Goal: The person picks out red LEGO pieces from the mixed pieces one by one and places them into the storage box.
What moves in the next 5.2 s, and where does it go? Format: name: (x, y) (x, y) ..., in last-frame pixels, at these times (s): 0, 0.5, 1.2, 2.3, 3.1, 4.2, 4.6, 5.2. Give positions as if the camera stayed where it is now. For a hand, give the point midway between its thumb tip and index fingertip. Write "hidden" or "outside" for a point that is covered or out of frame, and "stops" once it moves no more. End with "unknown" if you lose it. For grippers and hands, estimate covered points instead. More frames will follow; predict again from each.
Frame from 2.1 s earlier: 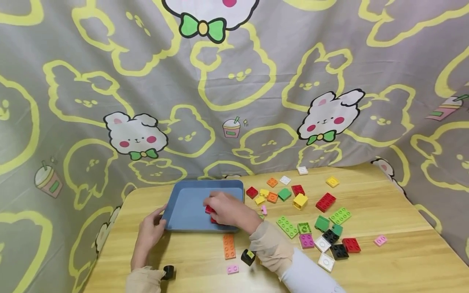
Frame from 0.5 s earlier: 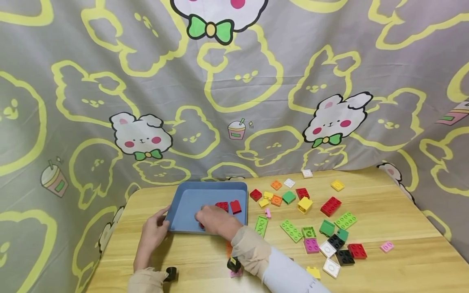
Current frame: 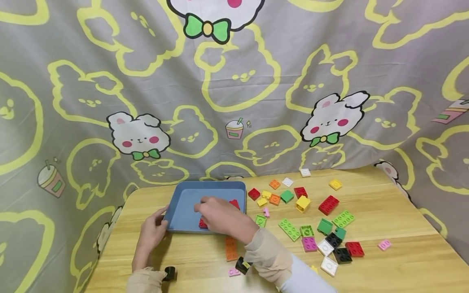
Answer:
red square LEGO brick: (355, 249) (355, 249) (355, 249) (355, 249) (355, 249) (354, 247) (358, 246) (349, 237)
right hand: (200, 218) (220, 215) (263, 218) (329, 219) (353, 236) (352, 254) (357, 252) (347, 243)

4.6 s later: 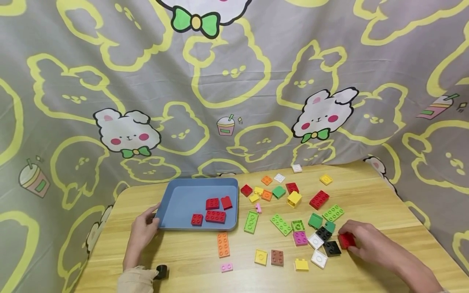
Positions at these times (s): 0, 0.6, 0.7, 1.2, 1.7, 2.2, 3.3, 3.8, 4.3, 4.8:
red square LEGO brick: (347, 240) (338, 231) (334, 229) (311, 219) (285, 211) (257, 206) (197, 210) (181, 215) (178, 220) (177, 221)
right hand: (346, 246) (336, 237) (332, 235) (308, 225) (282, 217) (254, 212) (194, 216) (177, 218) (177, 222) (177, 223)

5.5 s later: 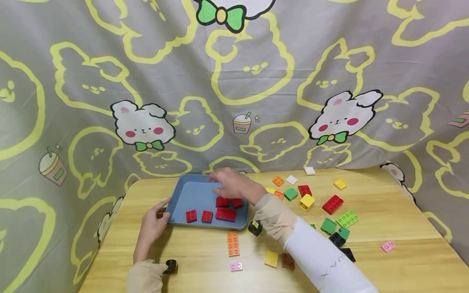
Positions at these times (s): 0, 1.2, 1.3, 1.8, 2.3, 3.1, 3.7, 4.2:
red square LEGO brick: hidden (255, 189) (255, 190) (256, 189) (258, 183) (248, 176) (230, 182) (218, 190)
right hand: (209, 188) (254, 192) (255, 194) (257, 194) (258, 188) (246, 182) (226, 186) (215, 193)

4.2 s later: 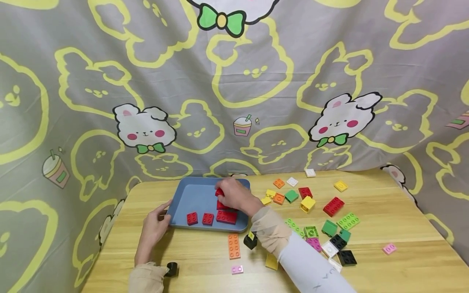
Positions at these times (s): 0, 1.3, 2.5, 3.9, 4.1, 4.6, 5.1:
red square LEGO brick: (219, 192) (201, 205) (206, 207) stops
right hand: (216, 195) (200, 207) (217, 201) (308, 183) (319, 182) (338, 187) (332, 202)

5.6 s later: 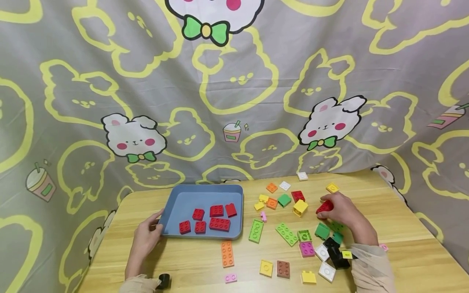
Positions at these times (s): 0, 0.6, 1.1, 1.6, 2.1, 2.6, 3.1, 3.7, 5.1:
long red LEGO brick: (325, 208) (325, 208) (326, 202) (324, 198) (318, 196) (308, 195) (297, 196) (280, 195) (215, 191)
right hand: (322, 209) (322, 210) (323, 203) (322, 199) (315, 198) (305, 196) (295, 197) (277, 196) (216, 195)

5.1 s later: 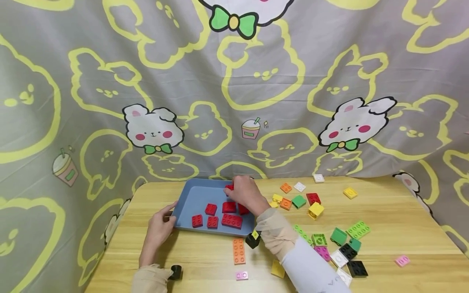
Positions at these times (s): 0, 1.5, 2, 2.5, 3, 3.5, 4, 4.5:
long red LEGO brick: (230, 188) (236, 196) stops
red square LEGO brick: (313, 199) (313, 199) (313, 199) (313, 199) (314, 196) (312, 196) (314, 194) (310, 186)
right hand: (230, 192) (236, 187) (277, 170) (308, 177) (312, 192) (312, 196) (314, 194) (310, 186)

